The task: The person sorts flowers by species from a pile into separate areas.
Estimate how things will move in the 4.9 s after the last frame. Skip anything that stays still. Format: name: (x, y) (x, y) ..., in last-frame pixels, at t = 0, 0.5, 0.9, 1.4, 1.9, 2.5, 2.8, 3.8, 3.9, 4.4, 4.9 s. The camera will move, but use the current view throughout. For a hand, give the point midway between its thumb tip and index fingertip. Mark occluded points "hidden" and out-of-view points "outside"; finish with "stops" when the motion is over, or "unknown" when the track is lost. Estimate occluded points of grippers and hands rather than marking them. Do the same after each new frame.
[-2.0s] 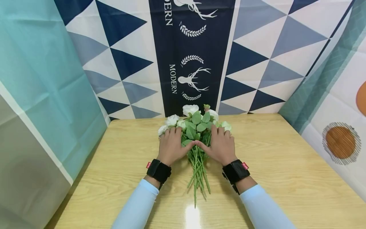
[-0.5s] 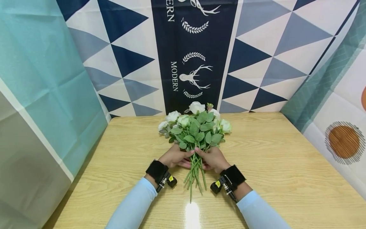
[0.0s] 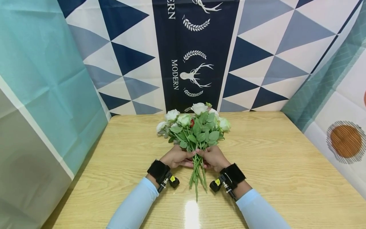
bunch of artificial flowers: (194, 135) (193, 135) (185, 136) (173, 135) (168, 134) (167, 134) (165, 134) (149, 133) stops
light green rose: hidden hidden hidden hidden hidden hidden hidden (167, 140) (169, 140) (181, 136) (181, 136)
left hand: (201, 154) (198, 155) (190, 154) (177, 153) (173, 155) (175, 160) (170, 158) (150, 153) (151, 153) (153, 139) (157, 136)
right hand: (206, 154) (203, 154) (196, 154) (181, 152) (176, 151) (176, 153) (181, 152) (202, 143) (204, 143) (210, 130) (211, 125)

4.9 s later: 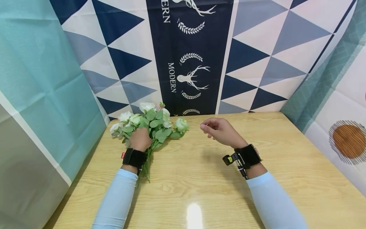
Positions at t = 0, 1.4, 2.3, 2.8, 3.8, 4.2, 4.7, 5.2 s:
white rose: (148, 127) (176, 118) (192, 122) (192, 123) (202, 111) (216, 108) (222, 112) (227, 118)
left hand: (155, 140) (183, 129) (197, 134) (196, 134) (202, 131) (188, 122) (176, 118) (172, 122)
right hand: (208, 127) (204, 124) (198, 123) (197, 124) (208, 118) (223, 112) (230, 113) (234, 119)

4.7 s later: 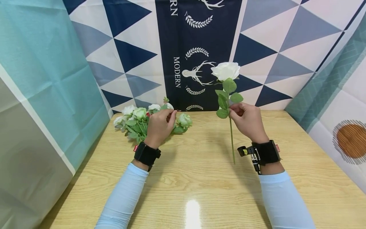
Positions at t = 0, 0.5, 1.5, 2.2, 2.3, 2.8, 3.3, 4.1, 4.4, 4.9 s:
white rose: (228, 108) (232, 115) (240, 131) (243, 133) (243, 132) (245, 135) stops
light green rose: (174, 129) (174, 129) (174, 129) (165, 133) (165, 133) (163, 131) (159, 127) (152, 123) (155, 121) (165, 113)
left hand: (181, 113) (177, 117) (165, 140) (165, 134) (165, 134) (163, 135) (161, 134) (153, 125) (158, 123) (171, 120)
right hand: (236, 110) (239, 116) (248, 133) (254, 135) (255, 135) (258, 132) (256, 126) (253, 121) (251, 116) (234, 116)

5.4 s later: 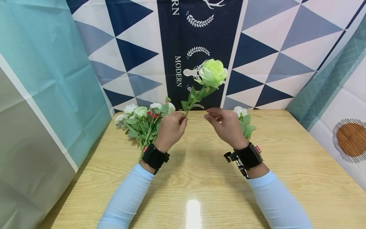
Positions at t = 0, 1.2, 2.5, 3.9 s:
light green rose: (192, 105) (205, 110) (211, 102) (273, 109)
left hand: (193, 118) (207, 124) (207, 124) (162, 127)
right hand: (212, 115) (210, 116) (215, 113) (279, 115)

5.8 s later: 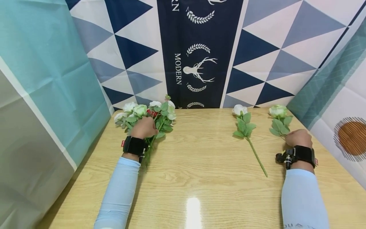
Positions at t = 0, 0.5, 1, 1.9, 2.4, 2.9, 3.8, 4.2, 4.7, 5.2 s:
pale green rose with drooping petal: (160, 124) (160, 124) (158, 125) (156, 119) (155, 112) (165, 103) (188, 101) (202, 111) (203, 112) (204, 115)
left hand: (161, 133) (161, 135) (160, 133) (158, 123) (157, 118) (170, 114) (193, 118) (206, 128) stops

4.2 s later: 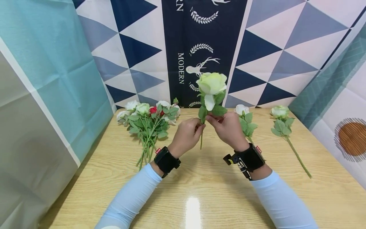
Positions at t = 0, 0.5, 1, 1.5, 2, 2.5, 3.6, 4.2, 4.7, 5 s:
pale green rose with drooping petal: (206, 110) (207, 111) (207, 113) (207, 111) (206, 111) (207, 112) (258, 98) (286, 112) (288, 126) (287, 130)
left hand: (209, 127) (209, 128) (209, 127) (209, 127) (210, 129) (213, 129) (174, 109) (165, 109) stops
right hand: (213, 117) (213, 119) (213, 119) (212, 117) (211, 119) (213, 119) (264, 101) (295, 113) (299, 132) (299, 137)

